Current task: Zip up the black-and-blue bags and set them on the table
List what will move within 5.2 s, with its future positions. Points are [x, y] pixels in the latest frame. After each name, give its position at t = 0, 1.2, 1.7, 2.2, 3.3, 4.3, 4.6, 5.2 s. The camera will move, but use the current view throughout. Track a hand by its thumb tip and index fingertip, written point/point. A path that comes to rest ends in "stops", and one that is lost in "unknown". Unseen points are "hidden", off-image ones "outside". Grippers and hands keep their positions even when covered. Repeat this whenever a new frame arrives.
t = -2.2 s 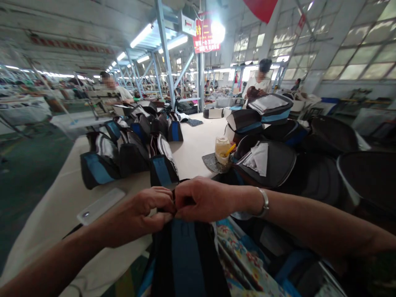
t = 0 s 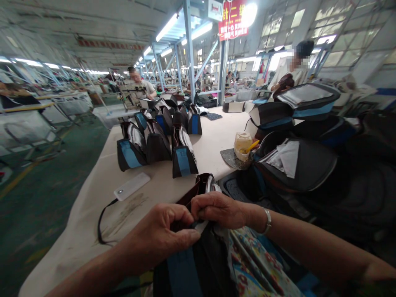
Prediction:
black-and-blue bag: [195, 247] [192, 251] [194, 252] [197, 258] [196, 262] [196, 255] [196, 252] [193, 257]
left hand: [197, 233]/[188, 237] [184, 235]/[182, 245] [185, 233]/[182, 242] [202, 237]/[183, 253] [193, 250]/[172, 257] [176, 229]/[179, 234] [175, 229]/[181, 234] [183, 233]/[191, 234]
right hand: [199, 216]/[201, 223] [192, 240]/[198, 229] [201, 231]/[198, 231] [212, 254]/[205, 249] [201, 249]/[216, 244] [189, 234]/[198, 233] [189, 234]/[199, 232] [211, 230]/[209, 231]

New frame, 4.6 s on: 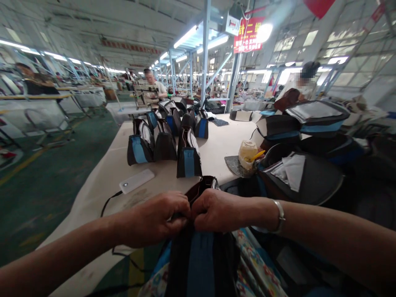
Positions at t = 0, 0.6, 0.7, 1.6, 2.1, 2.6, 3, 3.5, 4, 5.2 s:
black-and-blue bag: [202, 245] [201, 248] [202, 249] [193, 225] [199, 217] [194, 216] [218, 234] [221, 226] [221, 226] [220, 230]
left hand: [184, 222]/[188, 227] [193, 224]/[199, 227] [203, 229]/[206, 232] [207, 214]/[200, 218] [227, 212]/[224, 191] [197, 174]/[197, 186] [225, 214]/[216, 216] [224, 203]/[218, 208] [224, 205]/[218, 208] [219, 203]/[221, 207]
right hand: [196, 228]/[207, 227] [219, 225]/[216, 226] [220, 230]/[219, 230] [233, 204]/[225, 203] unknown

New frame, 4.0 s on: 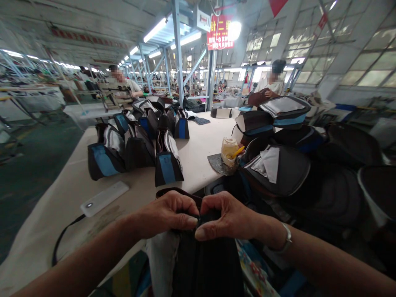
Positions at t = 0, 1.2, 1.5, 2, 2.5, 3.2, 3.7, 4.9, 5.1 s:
black-and-blue bag: [197, 252] [197, 255] [199, 262] [197, 269] [200, 269] [205, 273] [177, 281] [193, 268] [195, 267]
left hand: [199, 225]/[194, 226] [195, 220]/[198, 225] [200, 223]/[206, 229] [205, 245]/[197, 251] [203, 236]/[194, 250] [194, 245]/[196, 227] [187, 251]/[179, 257] [194, 232]/[180, 244] [195, 230]/[183, 241]
right hand: [198, 243]/[205, 224] [205, 223]/[203, 220] [214, 231]/[209, 234] [218, 256]/[214, 252] [217, 250]/[220, 252] [188, 221]/[194, 222] [197, 253]/[196, 233] [201, 234]/[199, 226] [204, 231]/[199, 226]

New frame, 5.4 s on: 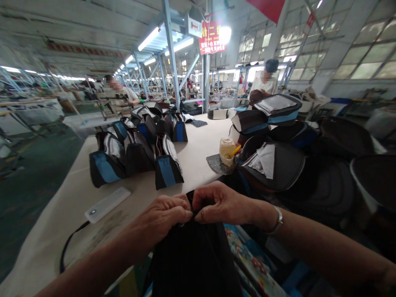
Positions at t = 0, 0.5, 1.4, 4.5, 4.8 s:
black-and-blue bag: [194, 252] [193, 251] [194, 257] [271, 145] [267, 149]
left hand: [192, 214]/[184, 228] [193, 216]/[186, 229] [192, 221]/[182, 244] unknown
right hand: [196, 225]/[197, 217] [201, 216]/[197, 216] [212, 225]/[199, 228] [269, 151]/[263, 151] [250, 157]/[245, 161]

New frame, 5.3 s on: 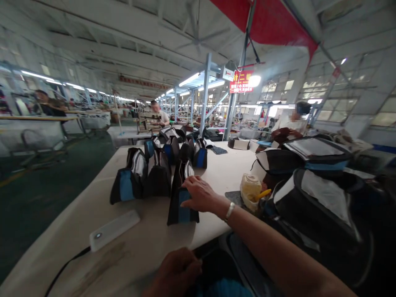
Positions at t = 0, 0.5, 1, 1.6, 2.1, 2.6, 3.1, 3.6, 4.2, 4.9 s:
black-and-blue bag: [183, 200] [195, 260] outside outside outside outside outside outside outside outside
left hand: [202, 261]/[197, 277] [189, 277]/[194, 239] outside outside outside unknown
right hand: [183, 207]/[183, 189] outside/[219, 290] outside outside outside outside outside outside outside outside

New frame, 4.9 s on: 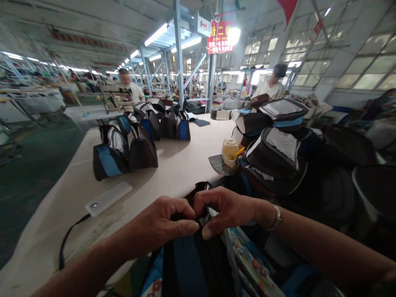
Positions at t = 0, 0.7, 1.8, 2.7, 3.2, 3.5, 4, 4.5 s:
black-and-blue bag: [195, 247] [202, 248] [205, 251] [204, 250] [203, 250] [205, 250] stops
left hand: [200, 227]/[193, 231] [196, 230]/[193, 235] [199, 233]/[197, 239] [200, 231]/[197, 244] [192, 228]/[194, 235] [191, 228]/[197, 232] [196, 219]/[194, 238] [197, 231]/[195, 242]
right hand: [206, 246]/[202, 220] [207, 229]/[206, 220] [207, 237]/[206, 220] [207, 213]/[202, 211] [206, 224]/[200, 223] [203, 217]/[205, 220] [206, 235]/[205, 226] [208, 227]/[207, 230]

